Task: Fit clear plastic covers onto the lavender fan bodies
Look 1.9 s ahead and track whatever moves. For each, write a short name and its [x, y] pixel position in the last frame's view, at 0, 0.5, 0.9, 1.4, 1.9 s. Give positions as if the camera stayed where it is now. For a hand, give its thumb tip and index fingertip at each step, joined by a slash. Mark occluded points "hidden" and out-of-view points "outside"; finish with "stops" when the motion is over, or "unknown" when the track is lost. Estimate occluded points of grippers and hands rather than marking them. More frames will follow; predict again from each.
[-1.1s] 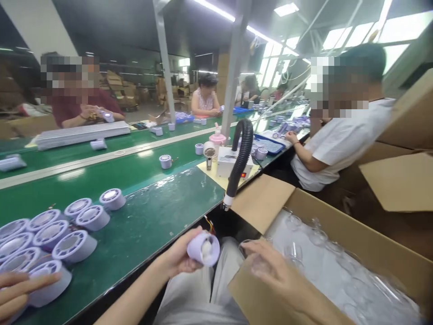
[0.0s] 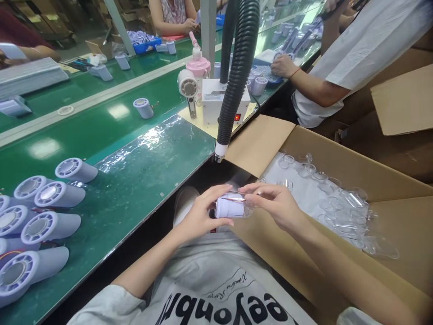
lavender fan body: [230, 206] [223, 213] [226, 220] stops
clear plastic cover: [243, 202] [236, 213] [240, 218] stops
left hand: [235, 226]/[233, 190] [226, 232]/[227, 193] [226, 244]/[230, 199] [225, 245]/[230, 199] [223, 248]/[229, 201]
right hand: [243, 195]/[248, 206] [240, 227]/[232, 207] [241, 230]/[234, 205] [239, 215]/[235, 205] [236, 201]/[235, 218]

